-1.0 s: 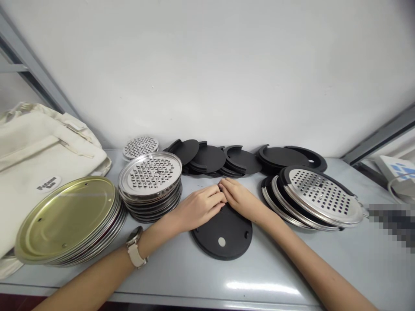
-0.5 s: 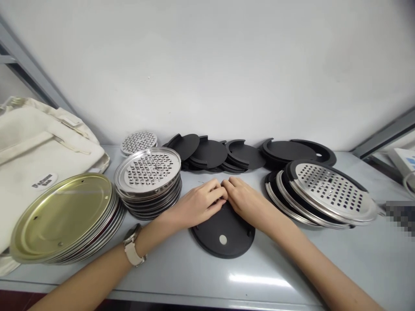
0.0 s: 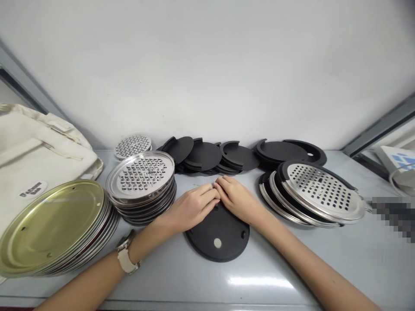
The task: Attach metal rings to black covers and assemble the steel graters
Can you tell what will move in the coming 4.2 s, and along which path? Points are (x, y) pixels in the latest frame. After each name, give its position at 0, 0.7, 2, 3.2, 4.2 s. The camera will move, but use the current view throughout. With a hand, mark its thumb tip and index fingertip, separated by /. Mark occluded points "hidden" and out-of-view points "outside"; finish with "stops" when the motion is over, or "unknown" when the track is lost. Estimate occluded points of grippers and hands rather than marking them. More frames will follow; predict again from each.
black round cover with steel grater assembly: (218, 228) (217, 222) (213, 217) (235, 224) (233, 224)
left hand: (216, 200)/(219, 203) (215, 202)/(221, 203) (200, 262)/(197, 213) (201, 258)/(212, 234) (213, 232)/(227, 221)
right hand: (217, 184)/(219, 194) (232, 171)/(230, 181) (236, 210)/(227, 207) (223, 269)/(232, 229) (247, 265)/(241, 228)

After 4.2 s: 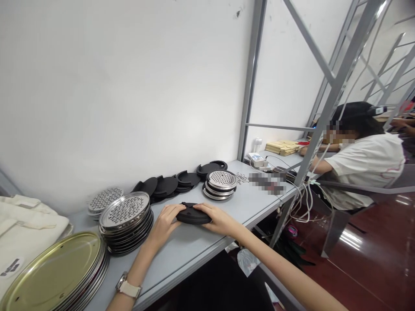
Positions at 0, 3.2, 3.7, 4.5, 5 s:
black round cover with steel grater assembly: (193, 214) hidden (221, 176) stops
left hand: (182, 219)/(186, 209) (180, 215)/(182, 219) (181, 217)/(182, 218) (93, 271)/(78, 276) (88, 266)/(76, 275)

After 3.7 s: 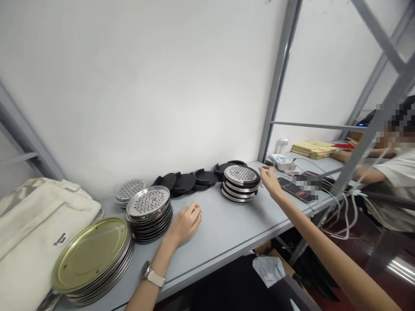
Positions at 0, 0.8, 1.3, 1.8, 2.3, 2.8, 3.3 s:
gold round metal tray: (91, 253) (91, 253) (91, 253) (95, 249) (93, 250) (93, 251) (112, 243)
left hand: (200, 213)/(201, 216) (122, 254)/(109, 255) (118, 248)/(108, 254) (119, 249)/(107, 256) (119, 247)/(111, 248) (111, 251)/(109, 245) (142, 260)/(149, 252)
right hand: (259, 166)/(259, 165) (200, 199)/(193, 195) (203, 200)/(197, 196) stops

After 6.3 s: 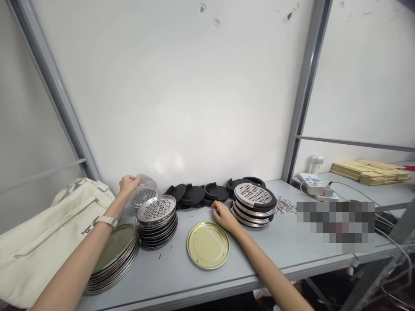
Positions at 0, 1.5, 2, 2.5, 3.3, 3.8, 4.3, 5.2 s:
perforated steel grater disc: (145, 184) (207, 245) (208, 245) (208, 240) (211, 243) stops
left hand: (141, 174)/(139, 178) (197, 232)/(194, 234) (198, 232)/(197, 233) (198, 226)/(198, 229) (198, 228)/(202, 232) (196, 228)/(202, 231) (197, 227)/(203, 229) (194, 231)/(200, 236)

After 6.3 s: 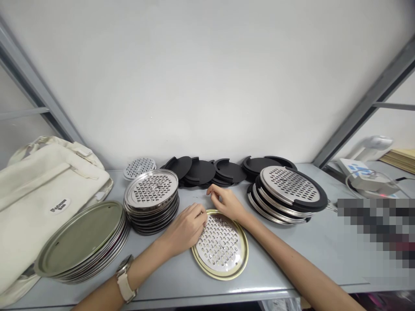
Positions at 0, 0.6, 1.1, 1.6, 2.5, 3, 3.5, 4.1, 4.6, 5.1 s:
left hand: (200, 221)/(204, 229) (201, 221)/(205, 227) (200, 222)/(206, 227) (196, 221)/(204, 225) (195, 213)/(198, 218) (198, 214)/(198, 219) (197, 220)/(198, 220) (198, 217)/(198, 220) stops
right hand: (213, 195)/(209, 197) (212, 196)/(208, 198) (212, 196)/(208, 198) (211, 200)/(206, 202) (200, 210)/(210, 218) (200, 213)/(209, 224) (200, 212)/(205, 225) (200, 211)/(206, 222) (207, 208)/(212, 222) (205, 211)/(214, 224)

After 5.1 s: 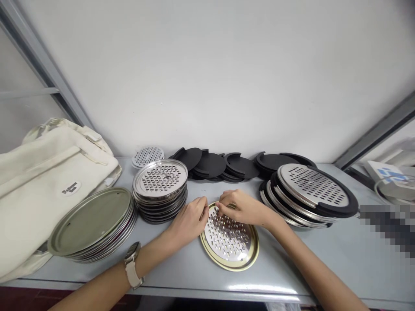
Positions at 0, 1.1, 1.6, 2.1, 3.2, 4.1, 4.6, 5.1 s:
gold round metal tray: (229, 236) (234, 231) (238, 229) (247, 225) (246, 228) stops
perforated steel grater disc: (228, 234) (233, 233) (237, 231) (245, 225) (241, 225) (243, 221) (242, 221) (239, 223)
left hand: (207, 208)/(206, 213) (205, 209)/(205, 216) (206, 210)/(212, 213) (207, 212)/(210, 219) (215, 224)/(220, 232) (217, 236)/(232, 242) (219, 237)/(231, 243) (216, 232)/(225, 238)
right hand: (216, 206)/(223, 219) (210, 230)/(220, 239) (211, 227)/(222, 235) (215, 219)/(232, 227) (245, 255)/(218, 199) (245, 238)/(220, 197) (243, 235)/(221, 197) (237, 241)/(217, 201)

